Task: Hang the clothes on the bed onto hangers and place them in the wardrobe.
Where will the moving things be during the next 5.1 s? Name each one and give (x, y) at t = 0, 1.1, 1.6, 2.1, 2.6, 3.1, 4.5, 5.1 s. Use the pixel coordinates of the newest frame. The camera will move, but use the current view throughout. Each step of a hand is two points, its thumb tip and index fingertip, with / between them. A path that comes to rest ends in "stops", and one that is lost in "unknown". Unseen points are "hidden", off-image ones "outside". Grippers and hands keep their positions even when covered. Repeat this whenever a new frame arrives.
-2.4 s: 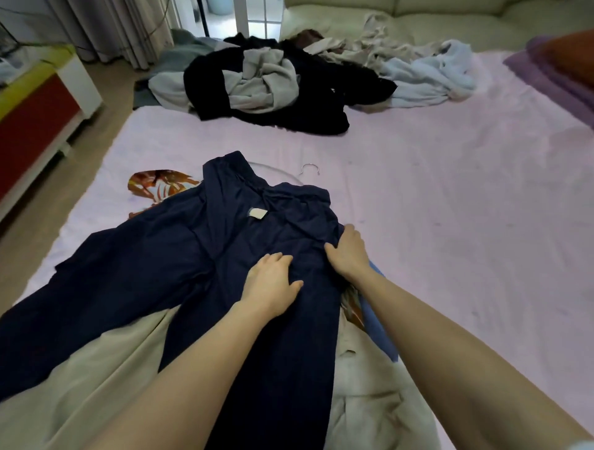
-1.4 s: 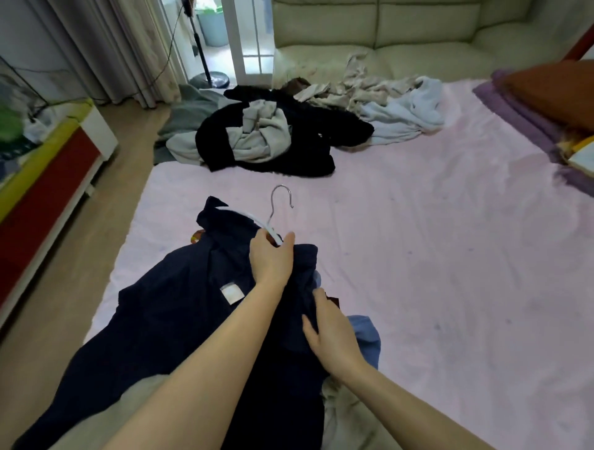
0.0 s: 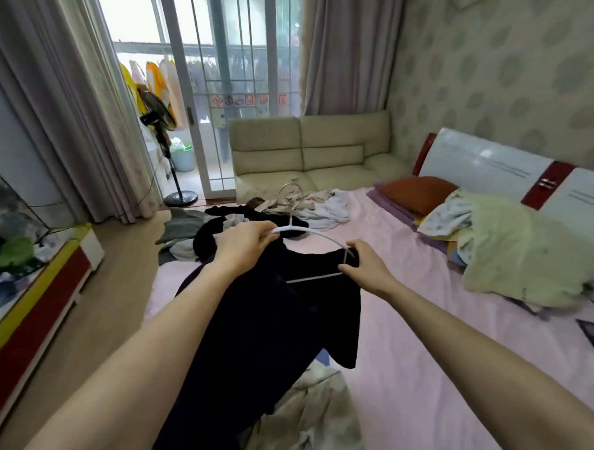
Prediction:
navy trousers on hanger: (255, 334) (426, 332) (392, 351) (326, 333) (324, 327) (317, 322) (331, 327) (336, 350)
beige T-shirt on hanger: (302, 413) (302, 413) (302, 413) (302, 413) (302, 413) (302, 413) (226, 396) (220, 420)
left hand: (277, 229)/(272, 235) (364, 220)/(361, 203) (275, 274)/(274, 271) (250, 334)/(250, 325) (266, 324)/(265, 315) (249, 319)/(246, 318) (256, 384)/(249, 383) (238, 406)/(231, 401)
right hand: (339, 265)/(347, 246) (453, 201)/(456, 205) (376, 287)/(375, 285) (306, 318)/(306, 315) (295, 327)/(294, 322) (286, 318)/(285, 319) (307, 315)/(307, 321) (279, 381)/(277, 376)

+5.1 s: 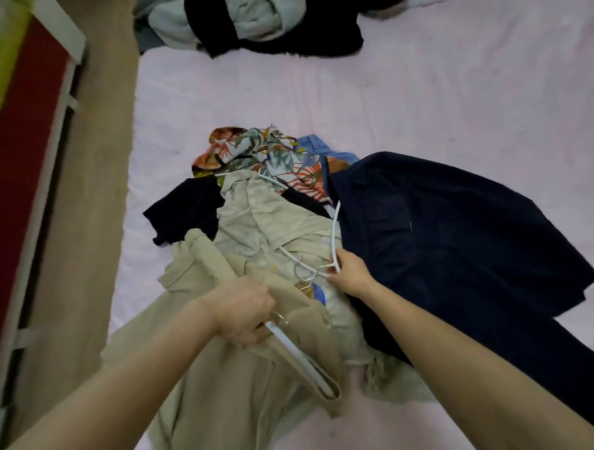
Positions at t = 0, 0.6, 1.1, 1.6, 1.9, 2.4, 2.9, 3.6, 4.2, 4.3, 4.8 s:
navy trousers on hanger: (450, 255) (497, 304) hidden hidden hidden hidden hidden hidden hidden hidden hidden
beige T-shirt on hanger: (232, 371) (237, 350) outside outside outside hidden hidden hidden hidden hidden hidden
pale grey-green T-shirt on hanger: (278, 241) (293, 224) hidden hidden outside hidden hidden hidden hidden hidden hidden
left hand: (266, 326)/(255, 316) (237, 236)/(239, 242) unknown
right hand: (332, 276)/(331, 270) (356, 229)/(359, 230) unknown

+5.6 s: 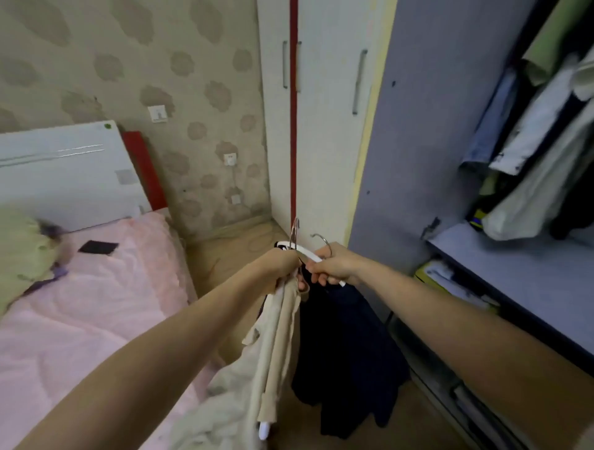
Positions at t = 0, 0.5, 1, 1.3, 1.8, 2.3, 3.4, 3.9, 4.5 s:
black long-sleeved top on white hanger: (575, 204) (575, 204) (575, 204) (575, 204) (575, 204) (575, 204) (575, 204) outside outside
navy trousers on hanger: (345, 353) (510, 425) outside outside outside outside outside outside outside
beige T-shirt on hanger: (283, 357) (396, 388) (579, 247) outside outside outside outside outside outside
pale grey-green T-shirt on hanger: (232, 394) (353, 397) (550, 237) outside outside outside outside hidden hidden
left hand: (301, 269)/(310, 274) (454, 294)/(468, 304) outside outside outside outside outside outside outside
right hand: (311, 269)/(309, 269) (477, 297)/(480, 297) outside outside outside outside outside outside outside

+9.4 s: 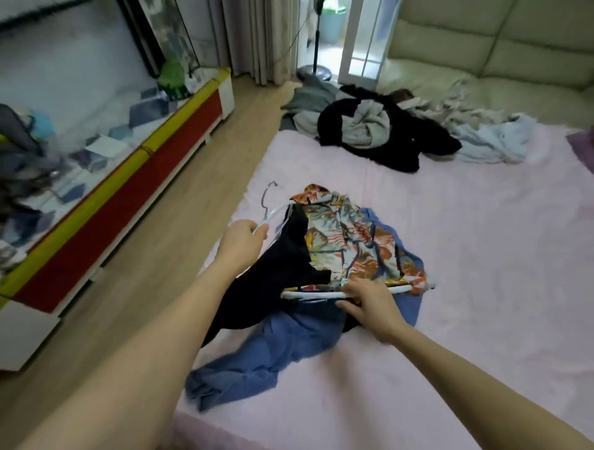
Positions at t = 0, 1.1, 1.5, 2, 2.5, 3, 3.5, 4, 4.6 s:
black short-sleeved crop top on hanger: (269, 274) (70, 144) (77, 247) (169, 226) (163, 255) (207, 290) (221, 280) (233, 276) (228, 269)
floral print garment on hanger: (348, 241) (342, 192) (295, 223) (237, 238) (209, 262) (234, 276) (254, 290) (275, 275) (277, 267)
blue jeans on wooden hanger: (302, 329) (302, 329) (302, 329) (302, 329) (302, 329) (335, 260) (347, 265) (361, 275) (362, 281)
left hand: (264, 224)/(265, 241) outside outside outside/(102, 15) (213, 159)/(224, 174) (241, 237)/(244, 248) (261, 238)/(266, 247) (268, 235)/(273, 246) (274, 238)/(278, 247)
right hand: (336, 301)/(348, 301) outside outside (267, 97)/(276, 95) (323, 189)/(325, 197) (285, 275)/(294, 259) (347, 310)/(349, 310) (327, 256)/(319, 250) (349, 273)/(348, 278)

